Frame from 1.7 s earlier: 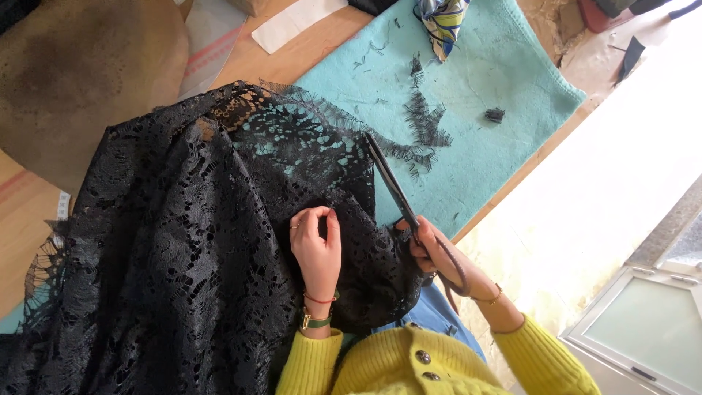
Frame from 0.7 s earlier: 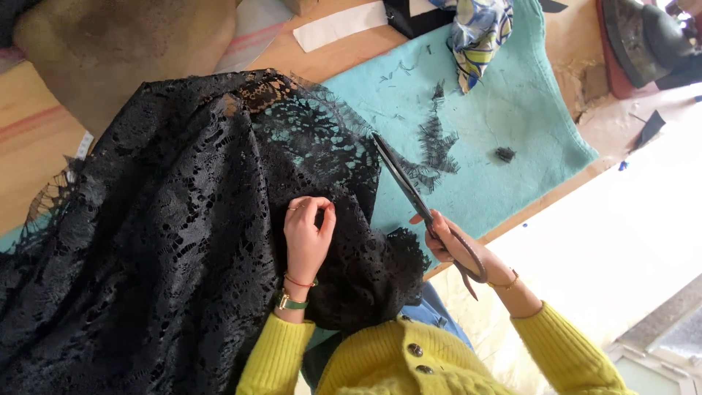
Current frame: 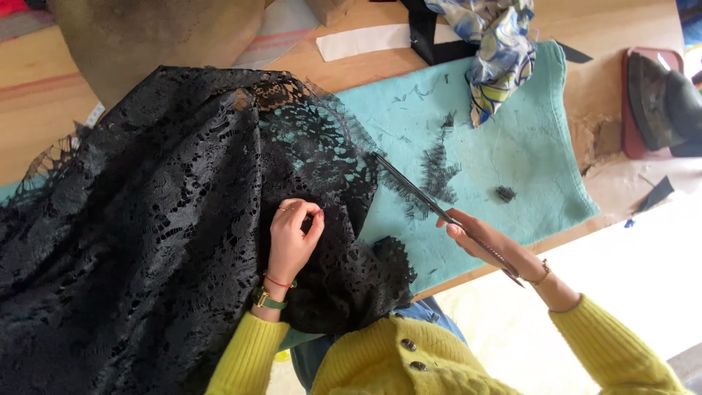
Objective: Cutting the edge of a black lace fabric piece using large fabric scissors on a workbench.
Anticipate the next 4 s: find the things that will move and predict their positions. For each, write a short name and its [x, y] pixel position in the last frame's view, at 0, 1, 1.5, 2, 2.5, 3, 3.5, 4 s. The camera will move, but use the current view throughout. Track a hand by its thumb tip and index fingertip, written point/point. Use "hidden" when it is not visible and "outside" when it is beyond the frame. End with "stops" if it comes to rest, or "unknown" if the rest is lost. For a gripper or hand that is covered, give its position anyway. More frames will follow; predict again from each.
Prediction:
large fabric scissors: [444, 215] [466, 180] [469, 192] [477, 230] [482, 199] stops
black lace fabric: [192, 225] [189, 234] [188, 238] [194, 259] [195, 284] [186, 282] [156, 333] [143, 330]
left hand: [319, 211]/[318, 216] [319, 211]/[319, 215] [348, 224]/[333, 205] [376, 283]/[374, 270] [310, 178]/[299, 171] [243, 143]/[235, 127] [127, 220]/[133, 215] outside
right hand: [448, 221]/[437, 230] [473, 185]/[463, 199] [477, 190]/[468, 213] [489, 245]/[461, 237] [476, 230]/[492, 208] [439, 227]/[440, 205] [350, 279]/[354, 269] [309, 393]/[301, 384]

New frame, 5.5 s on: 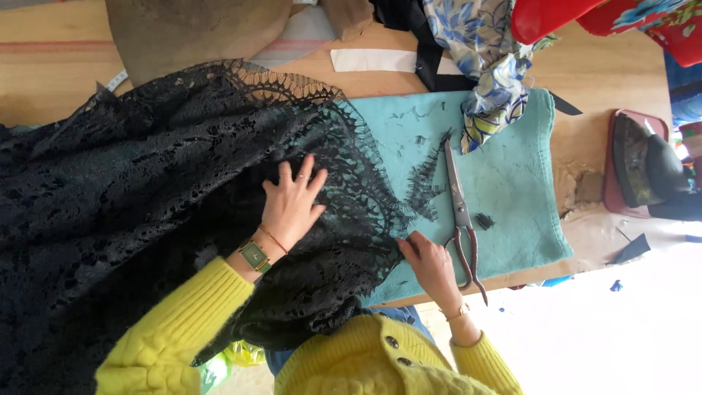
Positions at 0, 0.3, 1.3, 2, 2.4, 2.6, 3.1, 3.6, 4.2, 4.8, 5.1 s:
large fabric scissors: [462, 217] [462, 217] [461, 216] [468, 319] [455, 320] [457, 318] [460, 314] [457, 314] [457, 311] [453, 304] [450, 307]
black lace fabric: [186, 208] [187, 212] [209, 219] [221, 218] [218, 227] stops
left hand: [324, 205]/[322, 174] [332, 192]/[315, 172] [378, 277]/[386, 266] [389, 279]/[391, 276] [389, 278]/[391, 274] [389, 277]/[390, 275] [390, 277]/[391, 274] stops
right hand: [398, 243]/[411, 254] [400, 243]/[412, 238] [462, 269]/[481, 241] [494, 348]/[448, 316] [476, 346]/[441, 320] [477, 342]/[444, 332] [480, 338]/[449, 327] [479, 336]/[455, 339] [469, 329]/[442, 310] [460, 321]/[448, 298] [457, 321]/[446, 303]

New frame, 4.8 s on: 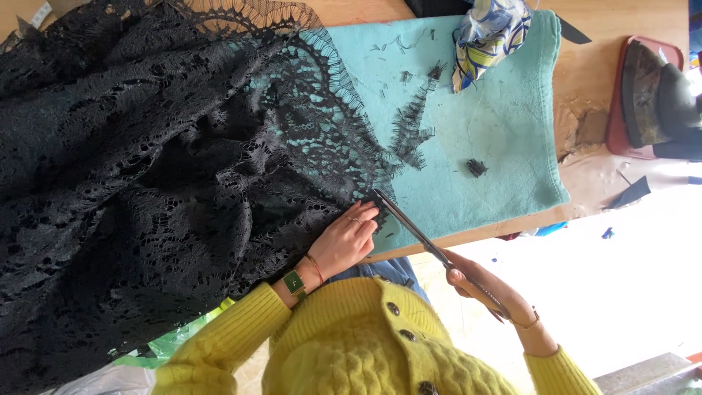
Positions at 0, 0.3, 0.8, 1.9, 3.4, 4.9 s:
large fabric scissors: [439, 257] [436, 259] [403, 270] [359, 291] [345, 275] [371, 273]
black lace fabric: [170, 184] [170, 183] [177, 171] [177, 153] [194, 126] [172, 141]
left hand: [372, 230]/[374, 225] [370, 229]/[372, 223] [350, 213]/[349, 217] [337, 229]/[351, 209] [335, 233]/[334, 228] [338, 233]/[341, 226]
right hand: [445, 273]/[435, 251] [443, 273]/[433, 256] [416, 294]/[389, 269] [359, 312]/[342, 287] [338, 288]/[329, 275] [379, 282]/[358, 288]

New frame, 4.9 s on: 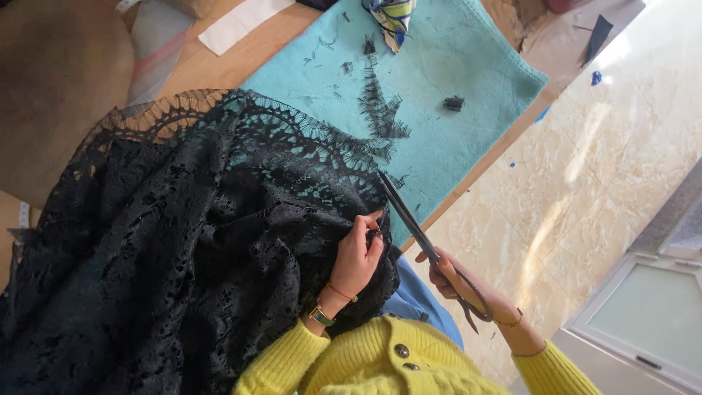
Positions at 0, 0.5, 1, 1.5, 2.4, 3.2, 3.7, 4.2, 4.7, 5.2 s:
large fabric scissors: [428, 248] [438, 237] [435, 239] [445, 230] [464, 169] [440, 241] [427, 249] [422, 251] [445, 239] [458, 202]
black lace fabric: [203, 247] [204, 256] [208, 252] [205, 261] [209, 287] [205, 264] [198, 255] [196, 255] [193, 273] [203, 282]
left hand: [380, 233]/[378, 226] [379, 232]/[376, 225] [378, 235]/[374, 232] [378, 233]/[378, 224] [375, 232]/[374, 226] [349, 225]/[348, 223] [345, 223]/[344, 220] [347, 222]/[345, 219] [367, 232]/[359, 226] [409, 217]/[368, 185]
right hand: [440, 252]/[425, 267] [450, 233]/[436, 253] [453, 239]/[426, 263] [460, 229]/[442, 244] [472, 176]/[466, 182] [455, 244]/[431, 259] [440, 250]/[423, 268] [435, 249]/[417, 271] [466, 241]/[438, 251] [476, 200]/[455, 220]

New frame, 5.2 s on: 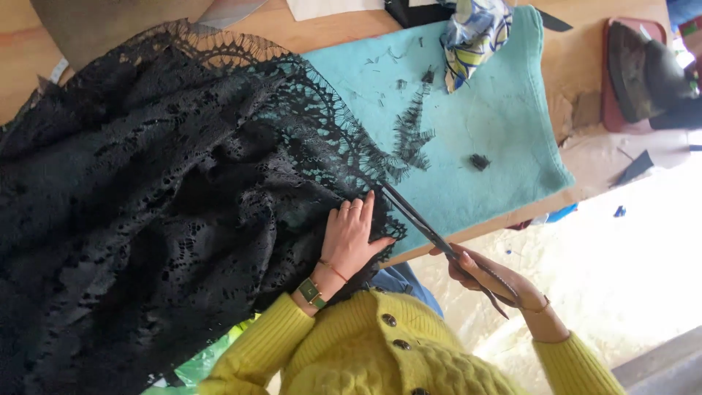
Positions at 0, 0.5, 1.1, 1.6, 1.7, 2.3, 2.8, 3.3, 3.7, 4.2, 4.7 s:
large fabric scissors: [444, 247] [451, 230] [454, 222] [450, 219] [450, 219] [443, 210] [438, 222] [415, 245] [396, 257] [370, 249] [356, 241]
black lace fabric: [181, 203] [187, 208] [181, 207] [181, 206] [181, 206] [179, 210] [178, 207] [167, 207] [163, 206] [168, 194] [173, 171]
left hand: [394, 241]/[371, 193] [390, 240]/[372, 193] [389, 237]/[373, 193] [389, 236]/[374, 193] [389, 236]/[374, 193] [390, 235]/[374, 193] [367, 219]/[371, 205] [334, 209]/[339, 205] [300, 187]/[300, 186] [288, 180]/[284, 178] [282, 178]/[283, 174]
right hand: [461, 251]/[434, 263] [468, 227]/[442, 241] [460, 221]/[463, 248] [455, 221]/[465, 242] [455, 221]/[463, 242] [449, 211]/[456, 234] [450, 222]/[441, 243] [436, 251]/[408, 270] [415, 262]/[383, 265] [384, 255]/[352, 267] [352, 252]/[352, 247]

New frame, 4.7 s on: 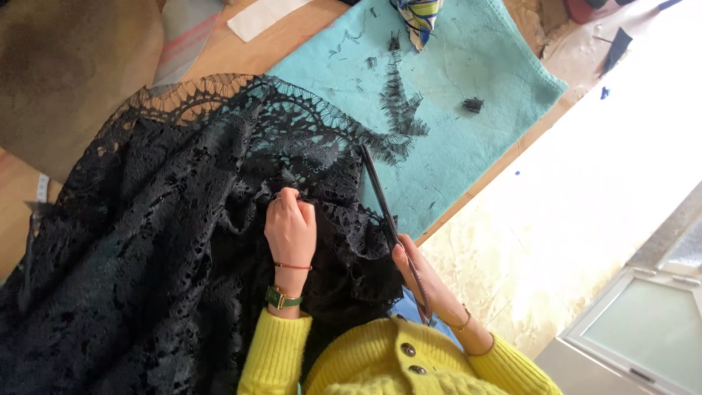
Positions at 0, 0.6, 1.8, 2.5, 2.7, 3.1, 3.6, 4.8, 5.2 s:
large fabric scissors: [393, 233] [388, 230] [413, 213] [453, 171] [462, 176] [466, 178] [451, 164] [454, 165] [427, 165]
black lace fabric: [197, 241] [191, 235] [195, 245] [204, 259] [202, 268] [203, 275] stops
left hand: [298, 203]/[297, 199] [296, 205]/[297, 200] [297, 201]/[298, 197] [370, 207]/[345, 157] [375, 231]/[351, 181] [388, 212]/[356, 180] [349, 172]/[303, 120] [358, 166]/[345, 162] [356, 163]/[342, 161]
right hand: [396, 245]/[389, 238] [396, 239]/[395, 234] [423, 208]/[408, 232] [470, 171]/[451, 197] [480, 181]/[446, 192] [491, 186]/[453, 193] [476, 163]/[438, 179] [480, 166]/[440, 176] [454, 170]/[420, 178]

